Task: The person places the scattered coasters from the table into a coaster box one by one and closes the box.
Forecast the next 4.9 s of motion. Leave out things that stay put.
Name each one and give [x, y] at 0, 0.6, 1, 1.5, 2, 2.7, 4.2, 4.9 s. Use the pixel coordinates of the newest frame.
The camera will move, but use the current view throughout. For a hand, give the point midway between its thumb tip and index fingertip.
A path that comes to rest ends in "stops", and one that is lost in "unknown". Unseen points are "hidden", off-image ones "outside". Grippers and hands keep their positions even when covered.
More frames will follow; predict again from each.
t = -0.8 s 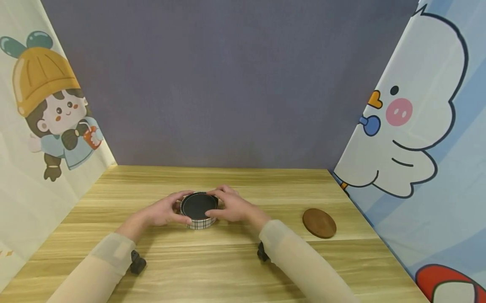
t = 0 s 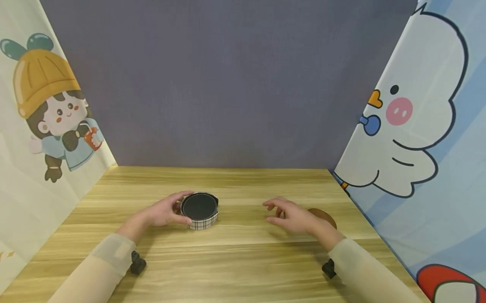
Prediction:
round brown coaster: [322, 219] [322, 219] [322, 219] [321, 223] [320, 222] [317, 220] [229, 201] [200, 203]
right hand: [266, 214] [315, 213] [329, 218] [324, 225] [319, 225] [315, 221] [229, 203] [200, 205]

